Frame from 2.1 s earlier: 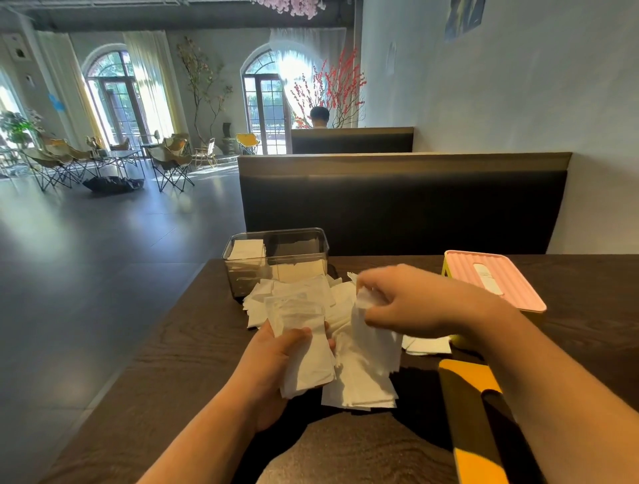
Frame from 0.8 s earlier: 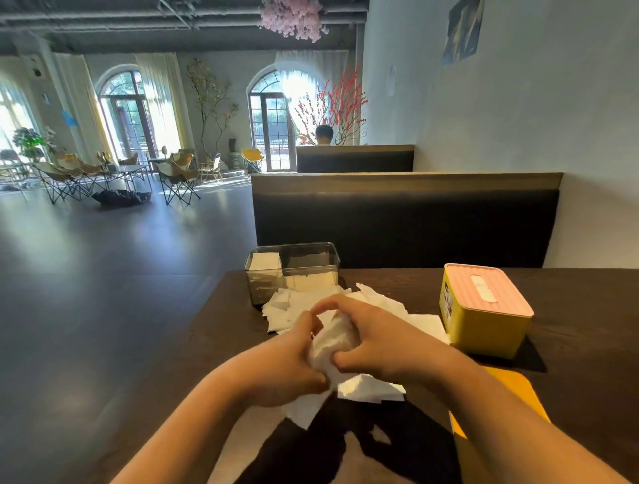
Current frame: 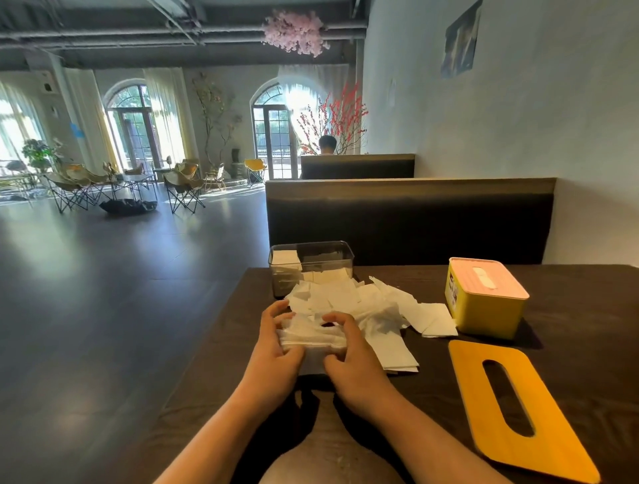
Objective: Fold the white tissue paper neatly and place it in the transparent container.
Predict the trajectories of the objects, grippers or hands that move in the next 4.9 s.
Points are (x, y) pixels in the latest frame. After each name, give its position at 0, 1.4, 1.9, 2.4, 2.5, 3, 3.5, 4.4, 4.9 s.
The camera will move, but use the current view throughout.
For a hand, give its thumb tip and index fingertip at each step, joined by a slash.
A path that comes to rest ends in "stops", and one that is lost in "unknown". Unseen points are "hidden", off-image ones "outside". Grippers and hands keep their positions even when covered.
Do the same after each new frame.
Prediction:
stack of white tissues: (313, 344) (317, 351) (313, 346) (313, 345) (310, 345) (312, 345) (314, 359) (324, 351) (311, 349)
left hand: (299, 350)/(292, 303) (299, 361)/(306, 324) (299, 354)/(295, 310) (294, 356)/(293, 306) (293, 354)/(292, 306) (290, 353)/(297, 313) (292, 354)/(302, 314) (318, 358)/(308, 321) (290, 356)/(298, 312)
right hand: (327, 361)/(318, 317) (338, 358)/(329, 316) (319, 359)/(329, 308) (328, 360)/(318, 317) (319, 364)/(317, 317) (318, 361)/(317, 325) (318, 360)/(310, 334) (333, 341)/(338, 327) (330, 358)/(321, 324)

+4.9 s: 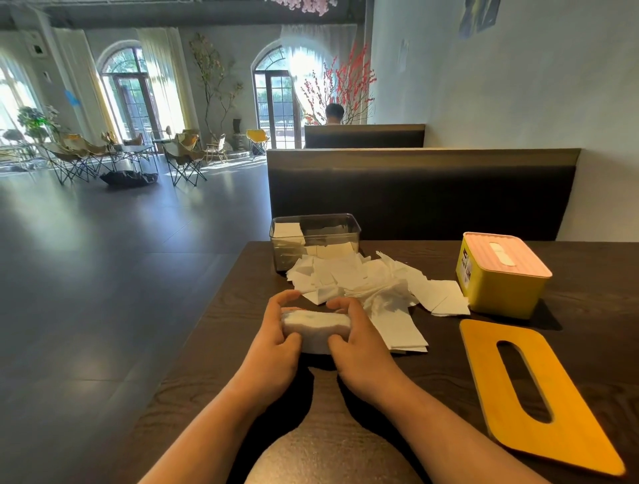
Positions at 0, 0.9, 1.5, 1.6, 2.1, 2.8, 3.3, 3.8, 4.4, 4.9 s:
stack of white tissues: (316, 329) (316, 230) (326, 221) (324, 230) (316, 245) stops
stack of white tissues: (400, 330) (400, 330) (400, 330) (400, 330) (400, 330) (400, 330) (400, 330) (394, 326) (393, 333) (363, 298)
left hand: (293, 336)/(302, 290) (312, 241)/(296, 209) (324, 208)/(324, 199) (321, 213)/(322, 209) (306, 227)/(310, 229) (306, 226)/(307, 230) (327, 235)/(327, 233) (390, 327)/(368, 316) (392, 311)/(379, 292) (360, 280)/(349, 261)
right hand: (335, 338)/(325, 303) (329, 214)/(330, 179) (313, 206)/(309, 199) (312, 216)/(308, 208) (308, 235)/(301, 228) (320, 241)/(319, 246) (337, 225)/(339, 229) (406, 302)/(408, 310) (398, 325)/(402, 316) (385, 299)/(387, 297)

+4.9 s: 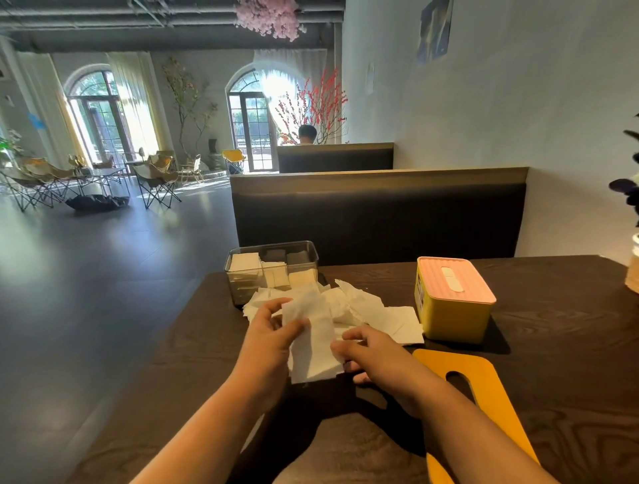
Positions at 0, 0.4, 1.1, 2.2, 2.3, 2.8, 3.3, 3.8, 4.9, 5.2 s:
stack of white tissues: (312, 337) (281, 334) (282, 355) (283, 349) (285, 348) (258, 365) (260, 348) (258, 349) (255, 344) (264, 342)
few folded white tissues: hidden hidden hidden hidden hidden hidden (326, 333) (314, 329) (309, 297) (268, 327)
left hand: (306, 320)/(296, 299) (265, 314)/(264, 299) (271, 356)/(278, 325) (277, 351)/(275, 340) (283, 345)/(275, 343) (272, 343)/(291, 343) (265, 327)/(274, 326) (265, 329)/(273, 331) (258, 317)/(267, 317) (237, 303)/(275, 309)
right hand: (331, 338)/(337, 334) (272, 328)/(270, 323) (295, 354)/(289, 344) (302, 353)/(289, 338) (305, 345)/(296, 318) (271, 334)/(260, 297) (329, 352)/(336, 326) (310, 331)/(317, 326) (314, 282)/(308, 289) (281, 313)/(273, 321)

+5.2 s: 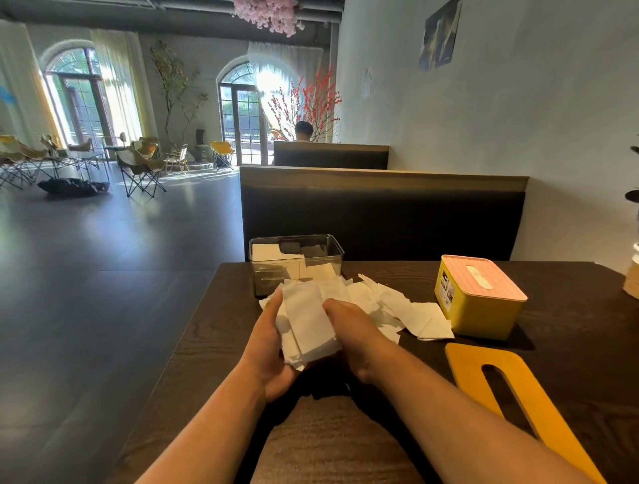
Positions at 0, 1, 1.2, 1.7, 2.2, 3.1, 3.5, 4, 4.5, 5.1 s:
stack of white tissues: (305, 329) (291, 329) (292, 330) (292, 333) (288, 331) (314, 346) (326, 344) (324, 368) (341, 321) (330, 339)
small bunch of white tissues: (358, 339) (358, 339) (358, 339) (336, 336) (355, 372) (364, 316) (355, 325) hidden hidden hidden
left hand: (283, 288)/(317, 297) (287, 293)/(305, 307) (287, 292)/(301, 308) (291, 297)/(298, 309) (285, 295)/(297, 309) (320, 305)/(335, 316) (315, 294)/(348, 317) (344, 369)/(349, 360) (332, 324)/(313, 290) (320, 342)/(310, 292)
right hand: (323, 301)/(313, 309) (366, 338)/(369, 322) (355, 340)/(357, 316) (343, 344)/(348, 323) (370, 383)/(358, 354) (350, 316)/(336, 303) (332, 322)/(331, 301) (340, 360)/(331, 311) (351, 331)/(356, 304) (338, 350)/(343, 305)

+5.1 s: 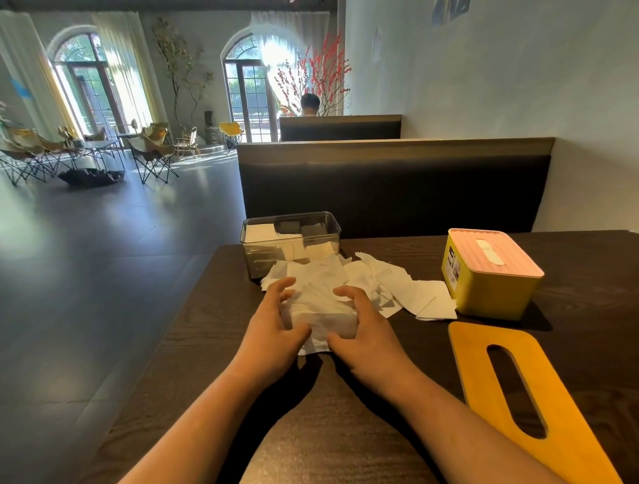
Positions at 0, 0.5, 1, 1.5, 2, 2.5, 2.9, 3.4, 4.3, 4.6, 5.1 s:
left hand: (309, 328)/(298, 276) (310, 334)/(298, 313) (299, 319)/(301, 316) (298, 314)/(288, 268) (313, 325)/(297, 270) (317, 337)/(307, 276) (319, 342)/(311, 286) (318, 339)/(315, 292) (315, 340)/(313, 289) (314, 322)/(303, 277) (329, 329)/(315, 285)
right hand: (327, 336)/(332, 288) (333, 332)/(334, 287) (326, 338)/(336, 282) (331, 332)/(334, 276) (330, 336)/(331, 282) (337, 338)/(323, 298) (339, 339)/(328, 302) (334, 337)/(329, 291) (330, 343)/(326, 296) (324, 331)/(321, 312) (331, 317)/(336, 296)

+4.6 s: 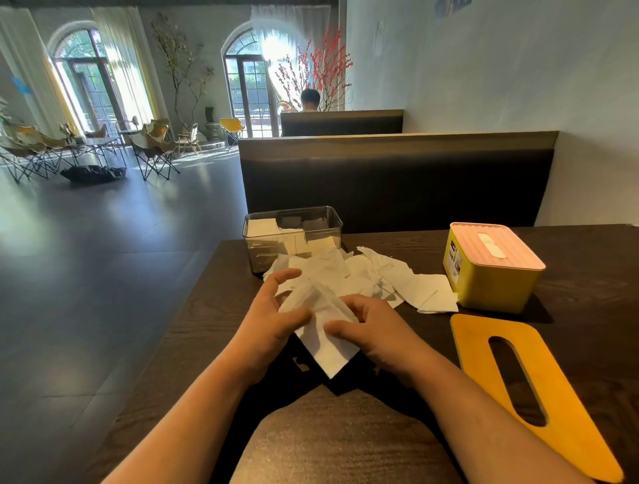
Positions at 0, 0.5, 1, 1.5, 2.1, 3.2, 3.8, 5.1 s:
stack of white tissues: (321, 325) (330, 309) (325, 316) (325, 305) (327, 314) (328, 316) stops
left hand: (317, 314)/(305, 270) (331, 321)/(318, 278) (316, 325)/(313, 272) (309, 315)/(304, 265) (313, 320)/(309, 274) (319, 327)/(321, 291) (330, 312)/(328, 292) (331, 329)/(325, 288)
right hand: (327, 323)/(323, 305) (334, 310)/(338, 289) (330, 327)/(331, 280) (342, 321)/(338, 274) (343, 319)/(335, 279) (356, 301)/(360, 269) (361, 292)/(360, 291) (354, 303)/(353, 300)

